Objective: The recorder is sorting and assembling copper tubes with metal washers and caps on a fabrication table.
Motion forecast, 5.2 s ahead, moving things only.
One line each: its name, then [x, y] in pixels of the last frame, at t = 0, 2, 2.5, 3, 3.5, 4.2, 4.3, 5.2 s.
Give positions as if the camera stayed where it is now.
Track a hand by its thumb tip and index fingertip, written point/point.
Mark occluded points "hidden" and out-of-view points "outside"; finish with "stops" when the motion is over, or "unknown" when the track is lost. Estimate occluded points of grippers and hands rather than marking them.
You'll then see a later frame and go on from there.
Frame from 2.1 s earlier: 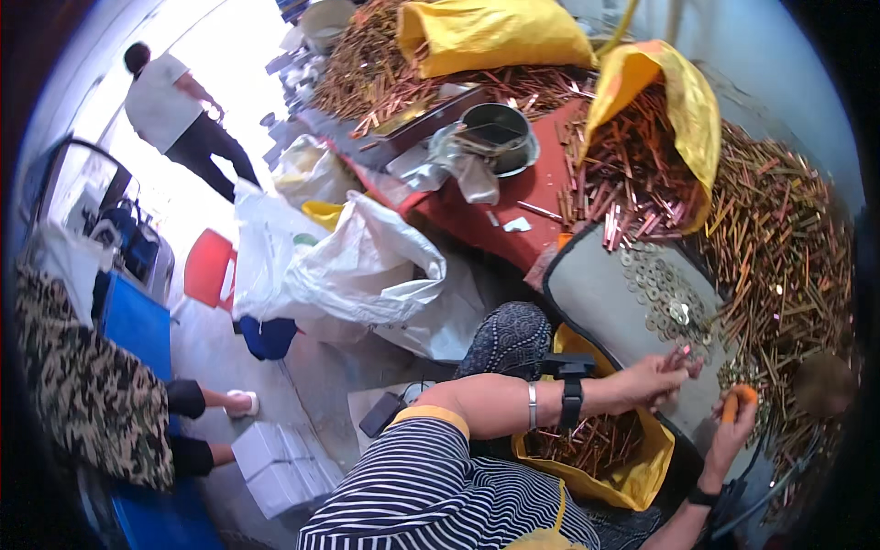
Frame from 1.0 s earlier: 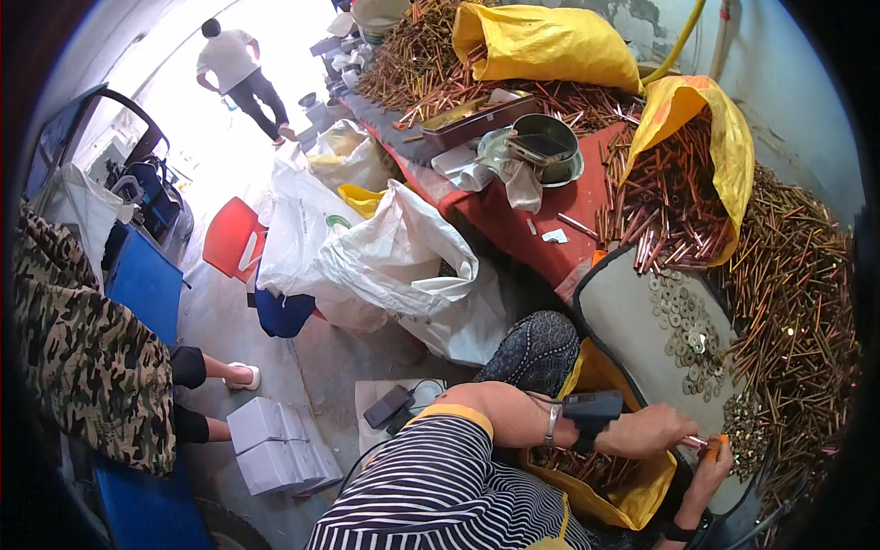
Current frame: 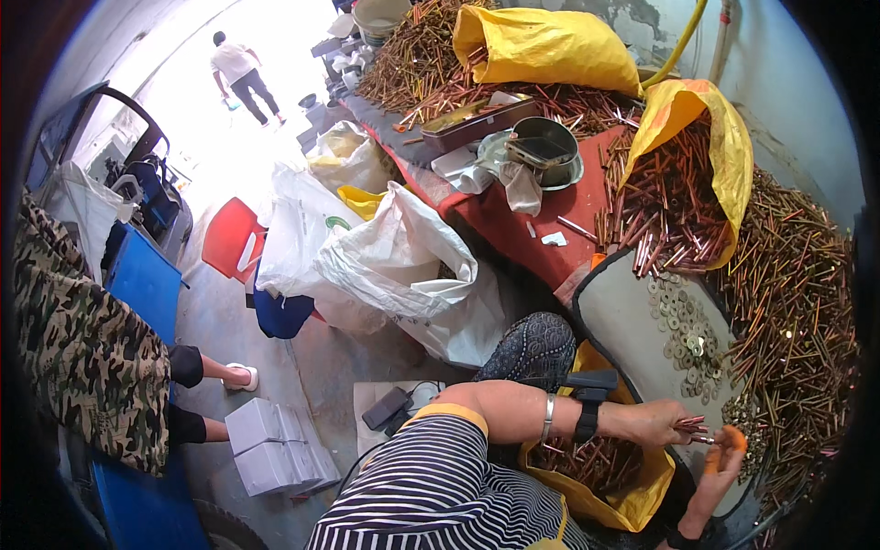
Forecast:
small bunch of copper tubes: [690, 425] [668, 342] [676, 349] [668, 334] [663, 335] [677, 370] [675, 368] [677, 396]
long brass bolt: hidden [728, 348] [721, 395] [699, 406] [698, 407] [707, 412] [703, 409] [688, 385]
left hand: [684, 442]/[684, 435] [677, 347]/[682, 346] [683, 343]/[689, 342] [675, 324]/[679, 321] [672, 324]/[675, 322] [689, 364]/[691, 368] [686, 364]/[689, 369] [683, 393]/[690, 394]
right hand: [717, 440]/[711, 439] [740, 342]/[745, 350] [720, 406]/[721, 400] [700, 422]/[702, 421] [702, 416]/[704, 419] [711, 431]/[718, 409] [710, 428]/[717, 406] [706, 420]/[729, 404]

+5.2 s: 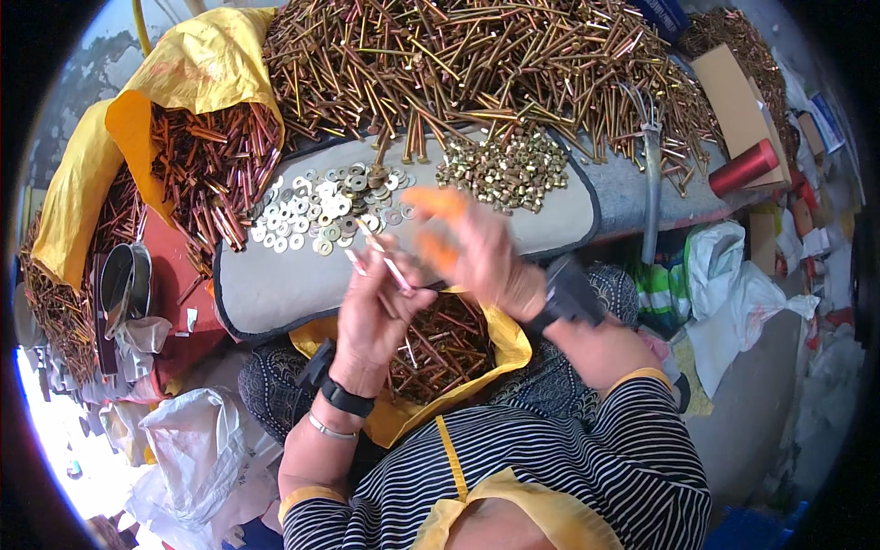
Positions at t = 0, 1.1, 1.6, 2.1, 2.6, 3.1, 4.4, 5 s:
small bunch of copper tubes: [378, 261] [382, 243] [406, 259] [419, 249] [431, 260] [424, 260] stops
long brass bolt: [374, 241] [409, 221] [449, 235] [456, 230] [471, 245] [461, 236] [458, 251] [456, 252]
left hand: [376, 255]/[391, 237] [405, 236]/[420, 238] [434, 258]/[442, 262] [444, 260]/[446, 260] [452, 277]/[449, 276] [437, 269]/[427, 271] [444, 273]/[438, 273] [444, 275]/[438, 273]
right hand: [422, 241]/[418, 201] [463, 194]/[457, 188] [466, 218]/[462, 210] [471, 211]/[467, 207] [476, 220]/[490, 225] [480, 210]/[479, 213] [467, 234]/[469, 230] [468, 231]/[470, 233]

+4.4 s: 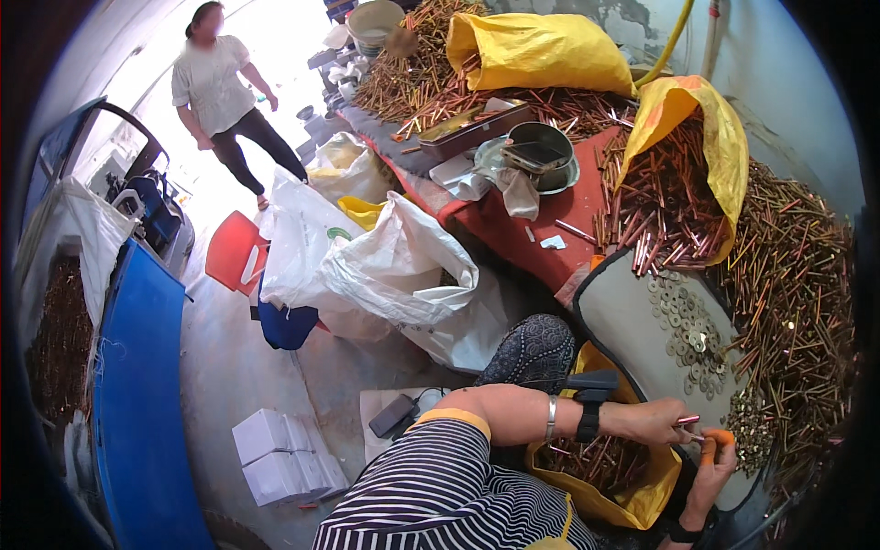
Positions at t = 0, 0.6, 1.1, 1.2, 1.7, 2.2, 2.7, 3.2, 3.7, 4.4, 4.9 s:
small bunch of copper tubes: [686, 422] [685, 421] [681, 424] [688, 433] [674, 354] [682, 366] [688, 366] [669, 332] [673, 337] [687, 365] [688, 366]
long brass bolt: hidden hidden hidden hidden hidden hidden [757, 370] [730, 387] [704, 411] [703, 404] [700, 381]
left hand: [685, 439]/[681, 435] [684, 440]/[681, 435] [679, 442]/[678, 438] [684, 444]/[684, 440] [690, 364]/[686, 382] [687, 359]/[688, 356] [690, 363]/[696, 357] [671, 324]/[672, 326] [674, 329]/[676, 328] [687, 356]/[689, 361] [684, 415]/[691, 409]
right hand: [711, 437]/[709, 436] [713, 436]/[709, 438] [711, 436]/[707, 439] [708, 445]/[707, 445] [721, 423]/[725, 413] [753, 371]/[758, 375] [757, 377]/[760, 377] [735, 402]/[738, 386] [711, 416]/[709, 426] [710, 426]/[715, 402] [681, 421]/[712, 394]

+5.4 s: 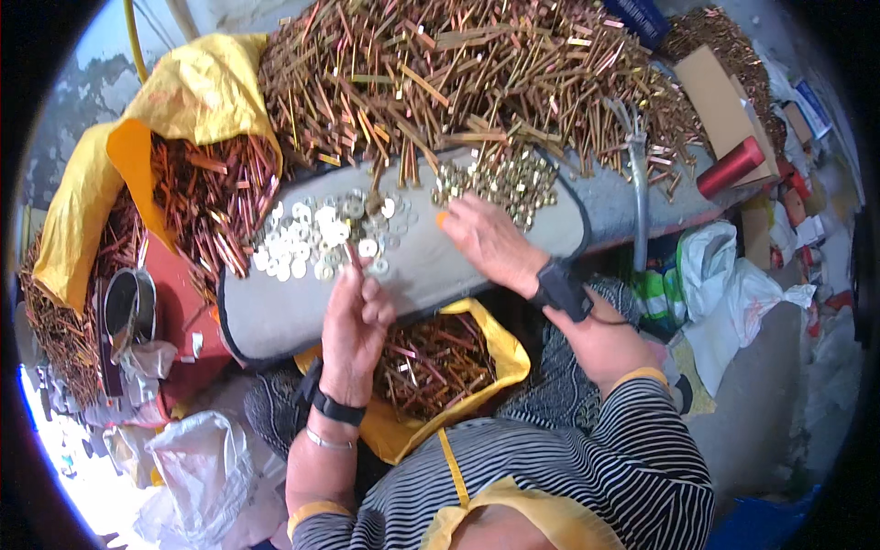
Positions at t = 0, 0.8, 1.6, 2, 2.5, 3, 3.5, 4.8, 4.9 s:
small bunch of copper tubes: [355, 261] [417, 300] [409, 304] [406, 294] [413, 299] [413, 300] [416, 294] [438, 329] [441, 334]
long brass bolt: [349, 249] [424, 291] [416, 298] [416, 289] [424, 294] [421, 293] [426, 284] [452, 330] [455, 335]
left hand: [347, 273]/[366, 261] [414, 307]/[426, 304] [409, 310]/[414, 301] [405, 301]/[409, 292] [414, 305]/[419, 296] [410, 310]/[416, 301] [410, 309]/[417, 304] [436, 342]/[440, 326] [437, 347]/[440, 333]
right hand: [457, 234]/[459, 227] [433, 279]/[434, 269] [428, 289]/[436, 278] [421, 279]/[432, 270] [434, 274]/[446, 263] [433, 275]/[439, 260] [434, 281]/[436, 262] [469, 326]/[477, 314] [467, 344]/[478, 327]

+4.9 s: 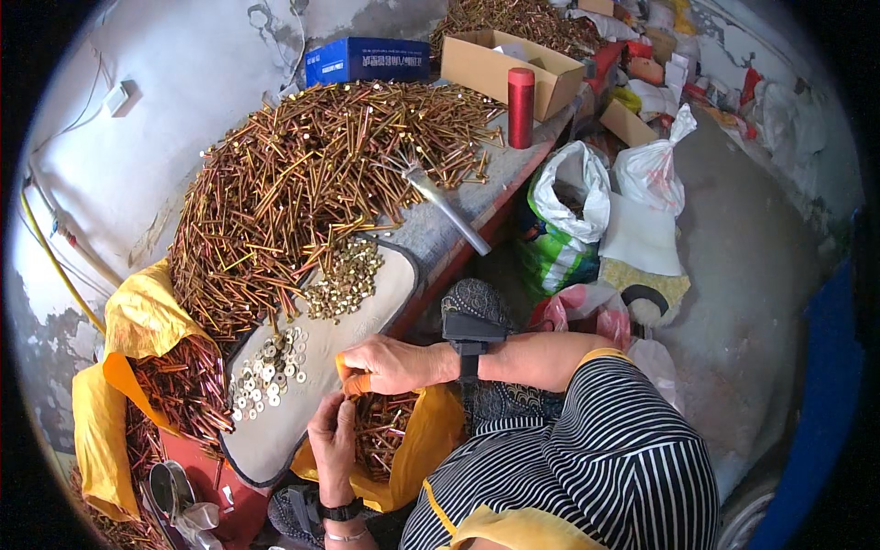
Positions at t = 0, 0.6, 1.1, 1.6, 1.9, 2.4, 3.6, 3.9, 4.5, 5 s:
handful of copper tubes: hidden hidden hidden [212, 414] [208, 412] [213, 411] [227, 420] [245, 400] [260, 396] [269, 389]
long brass bolt: hidden hidden [312, 259] [321, 258] [315, 254] [305, 276] [311, 342] [308, 356] [306, 351] [305, 347]
left hand: [346, 404]/[345, 395] [308, 417]/[296, 403] [268, 390]/[265, 380] [223, 421]/[212, 419] [217, 410]/[199, 421] [222, 408]/[215, 419] [219, 409]/[222, 408] [231, 392]/[235, 380] [247, 387]/[252, 375] [261, 381]/[264, 370]
right hand: [346, 389]/[351, 375] [356, 336]/[353, 327] [326, 255]/[319, 246] [335, 249]/[329, 242] [331, 235]/[327, 231] [311, 264]/[311, 257] [318, 342]/[312, 338] [315, 350]/[314, 349] [314, 352]/[320, 349] [317, 341]/[304, 342]

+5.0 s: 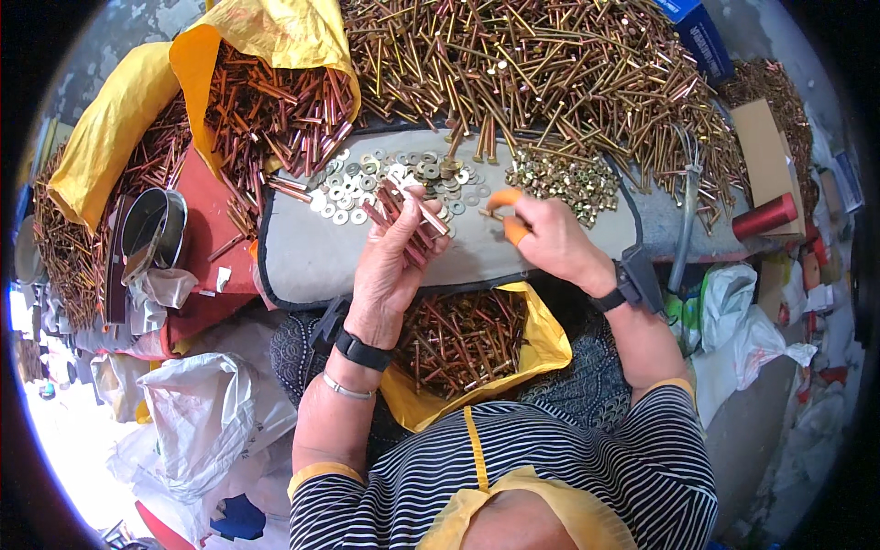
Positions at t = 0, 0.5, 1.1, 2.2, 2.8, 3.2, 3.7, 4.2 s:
handful of copper tubes: [406, 220] [407, 225] [444, 242] [462, 264] [482, 282] [455, 265] [459, 275] [447, 280]
long brass bolt: [491, 213] [472, 221] hidden [501, 249] [495, 259] [493, 246] [499, 263] [483, 269]
left hand: [407, 206]/[414, 191] [414, 205]/[413, 198] [463, 242]/[469, 226] [489, 271]/[495, 269] [476, 277]/[485, 261] [472, 275]/[475, 274] [475, 285]/[480, 278] [468, 288]/[468, 285]
right hand: [513, 223]/[493, 207] [499, 232]/[480, 212] [462, 266]/[472, 207] [513, 242]/[510, 226] [501, 242]/[516, 241] [508, 246]/[512, 238] [503, 245]/[506, 236] [502, 255]/[507, 248]

